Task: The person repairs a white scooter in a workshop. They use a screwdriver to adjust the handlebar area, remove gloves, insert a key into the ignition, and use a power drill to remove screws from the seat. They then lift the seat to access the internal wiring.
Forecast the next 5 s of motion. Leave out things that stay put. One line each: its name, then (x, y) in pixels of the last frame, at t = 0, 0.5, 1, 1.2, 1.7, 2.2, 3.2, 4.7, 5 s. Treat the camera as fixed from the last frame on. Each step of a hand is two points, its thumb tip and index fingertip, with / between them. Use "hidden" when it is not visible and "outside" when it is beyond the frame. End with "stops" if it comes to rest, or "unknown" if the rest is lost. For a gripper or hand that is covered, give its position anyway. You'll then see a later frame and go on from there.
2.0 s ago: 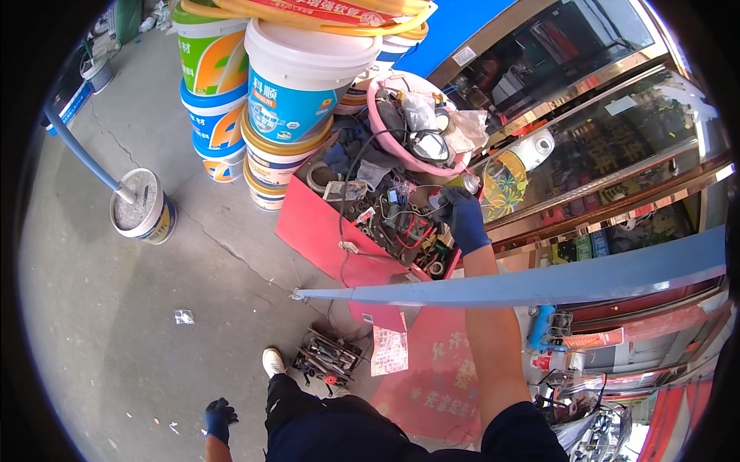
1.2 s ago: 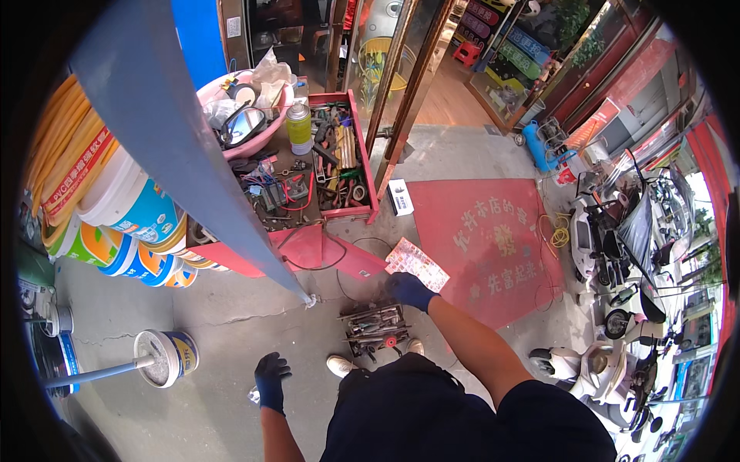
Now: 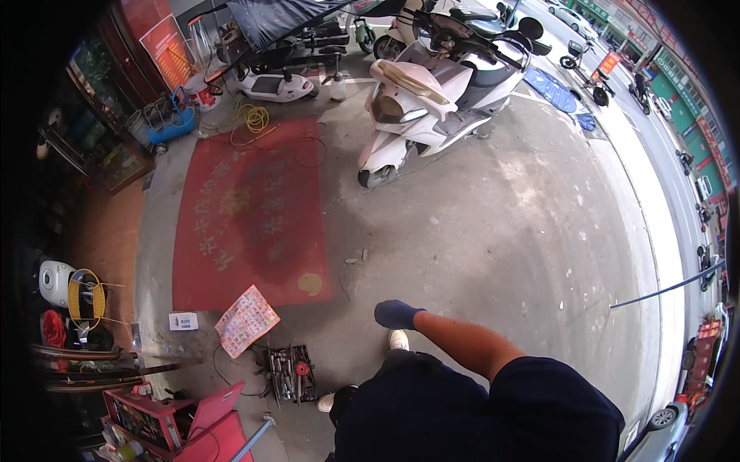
large metal scissors: hidden hidden hidden hidden (424, 121) (424, 121) (459, 135) (393, 88) (395, 82)
left hand: (324, 448)/(329, 447) (314, 322)/(318, 328) (351, 198)/(354, 205) (358, 156)/(361, 161) (376, 123)/(377, 130) (394, 111)/(395, 118) (406, 154)/(407, 161) (365, 70)/(364, 71) (381, 61)/(382, 68)
right hand: (381, 326)/(382, 324) (466, 271)/(464, 274) (507, 223)/(505, 227) (497, 189)/(496, 193) (459, 140)/(454, 144) (414, 138)/(411, 140) (465, 140)/(462, 145) (408, 104)/(385, 94) (410, 95)/(393, 95)

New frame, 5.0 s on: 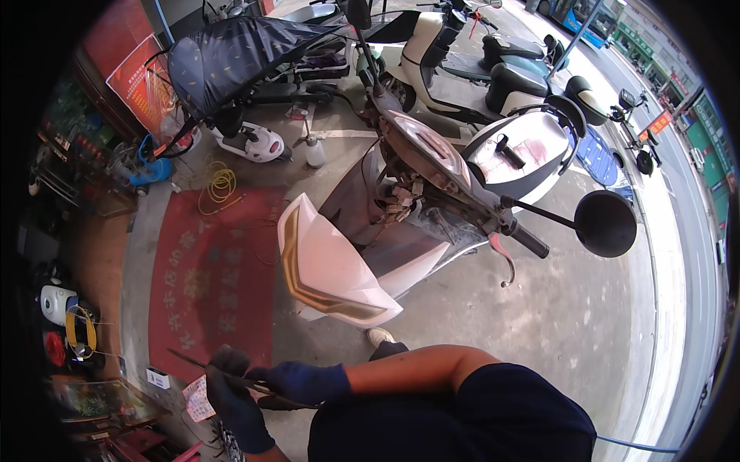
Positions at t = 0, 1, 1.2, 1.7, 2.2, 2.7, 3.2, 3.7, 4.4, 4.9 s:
large metal scissors: (240, 382) (341, 405) (327, 395) (287, 459) (254, 428) (246, 435) outside outside outside outside
left hand: (207, 369)/(223, 352) (267, 387)/(280, 377) (243, 399)/(254, 388) outside outside outside outside outside outside outside
right hand: (262, 404)/(251, 379) (349, 426)/(349, 416) (338, 424)/(335, 418) outside (263, 440)/(262, 428) (249, 446)/(251, 441) outside outside outside outside

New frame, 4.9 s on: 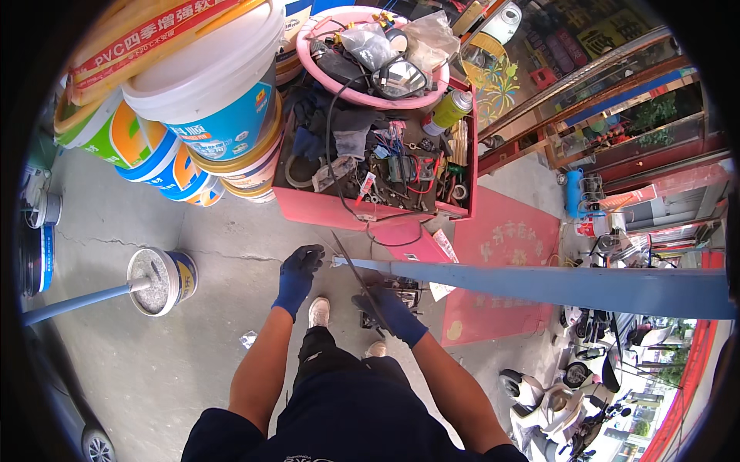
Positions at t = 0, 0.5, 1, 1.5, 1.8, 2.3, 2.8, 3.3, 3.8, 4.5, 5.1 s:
large metal scissors: (365, 289) (397, 322) (492, 422) (519, 446) (533, 445) (544, 455) outside outside outside outside (566, 460)
short thin wire: hidden hidden hidden (548, 412) (563, 422) hidden hidden hidden (576, 457) (581, 455) hidden
left hand: (317, 253)/(320, 249) (321, 273)/(326, 271) (499, 386)/(495, 386) (547, 415)/(541, 416) (565, 415)/(565, 411) (562, 440)/(560, 439) (568, 453)/(566, 451) outside/(565, 461) (576, 458)/(574, 457) (583, 455)/(579, 454) (590, 440)/(591, 437)
right hand: (360, 304)/(367, 305) (392, 346)/(395, 338) (484, 437)/(498, 429) (510, 455)/(516, 452) (525, 452)/(527, 452) (539, 459)/(541, 460) outside outside outside outside outside

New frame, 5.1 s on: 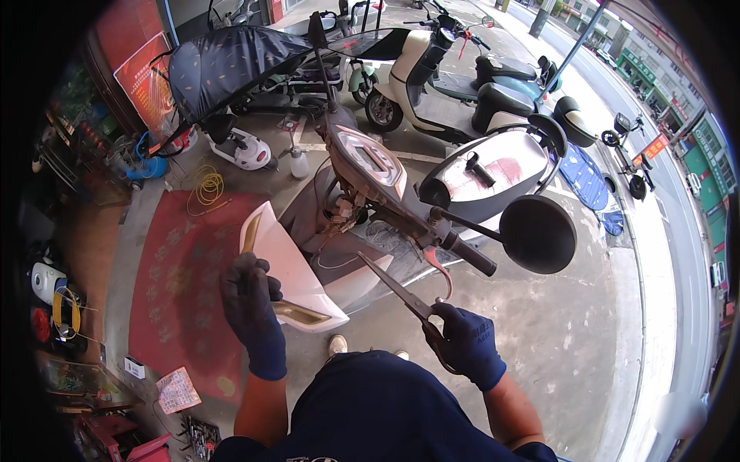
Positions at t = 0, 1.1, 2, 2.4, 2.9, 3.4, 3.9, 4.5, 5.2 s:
large metal scissors: (413, 303) (394, 320) (389, 316) (371, 308) (359, 321) (407, 326) hidden hidden hidden
short thin wire: hidden (337, 276) (322, 277) (311, 267) (317, 264) (330, 263) hidden hidden (144, 222)
left hand: (270, 272)/(269, 258) (336, 285)/(346, 286) (326, 284)/(334, 279) (316, 282)/(322, 274) (332, 281)/(323, 282) (332, 270)/(337, 278) (232, 295)/(240, 299) (194, 281)/(204, 289) (145, 233)/(149, 234)
right hand: (430, 327)/(435, 314) (411, 341)/(416, 330) (407, 337)/(409, 322) (391, 329)/(391, 315) (365, 343)/(371, 330) (397, 344)/(407, 345) (382, 304)/(391, 307) (423, 309)/(429, 306) (143, 222)/(146, 216)

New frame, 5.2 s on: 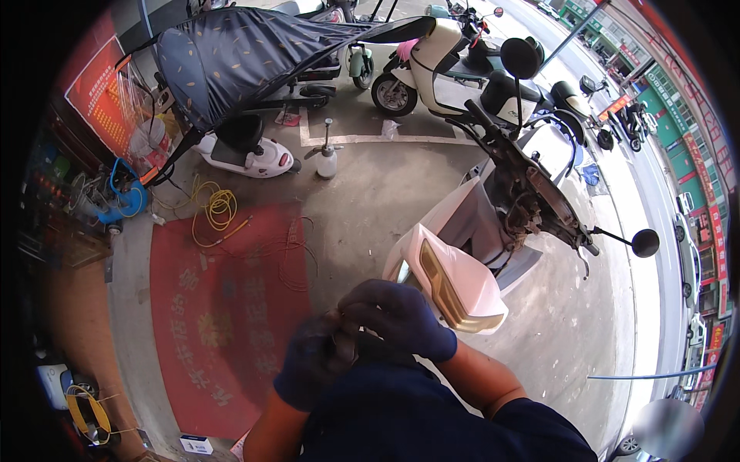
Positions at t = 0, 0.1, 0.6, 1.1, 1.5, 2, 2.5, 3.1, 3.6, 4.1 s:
short thin wire: (336, 316) (340, 319) (368, 188) (457, 157) (465, 148) (477, 146) (495, 164) (514, 185) (512, 180) (514, 213)
left hand: (349, 333)/(355, 330) (347, 321)/(352, 319) (366, 176)/(374, 182) (457, 169)/(460, 158) (472, 150)/(473, 155) (481, 159)/(471, 172) (494, 205)/(505, 208) (525, 204)/(514, 209) (526, 197)/(507, 194) (512, 210)/(515, 212)
right hand: (354, 320)/(346, 308) (351, 299)/(344, 293) (386, 167)/(383, 163) (472, 163)/(477, 160) (496, 171)/(488, 179) (488, 168)/(493, 168) (500, 217)/(489, 220) (517, 227)/(519, 230) (521, 217)/(515, 218) (515, 245)/(510, 246)

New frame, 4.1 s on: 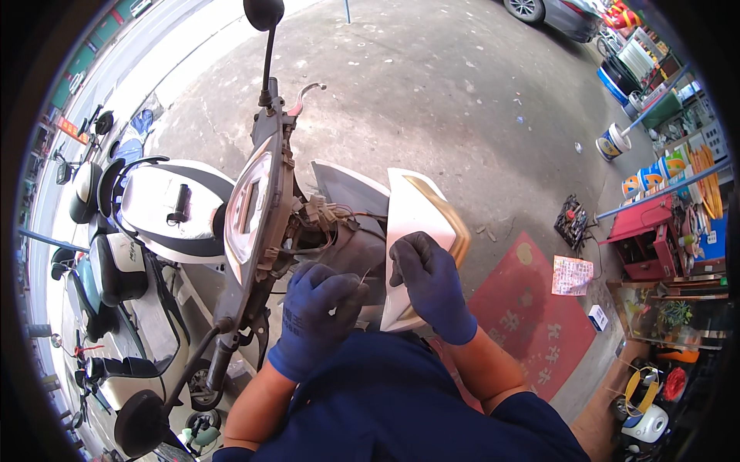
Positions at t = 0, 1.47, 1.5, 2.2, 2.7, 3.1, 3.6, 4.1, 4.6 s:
short thin wire: (361, 283) (343, 257) (342, 258) (370, 287) (296, 257) (211, 217) (300, 254) (357, 275) (358, 268)
blue and gray work glove: hidden hidden hidden hidden (380, 335) (327, 285) (410, 237) (405, 225) (405, 225)
left hand: (360, 289)/(358, 282) (345, 266)/(343, 268) (344, 266)/(343, 268) (347, 295)/(341, 286) (222, 253)/(219, 236) (231, 225)/(222, 209) (280, 260)/(283, 243) (359, 287)/(364, 282) (358, 278)/(361, 266)
right hand: (395, 252)/(393, 255) (361, 309)/(360, 294) (362, 306)/(362, 292) (389, 265)/(384, 291) (356, 342)/(304, 316) (365, 339)/(358, 267) (406, 262)/(415, 253) (372, 299)/(365, 272) (372, 279)/(376, 264)

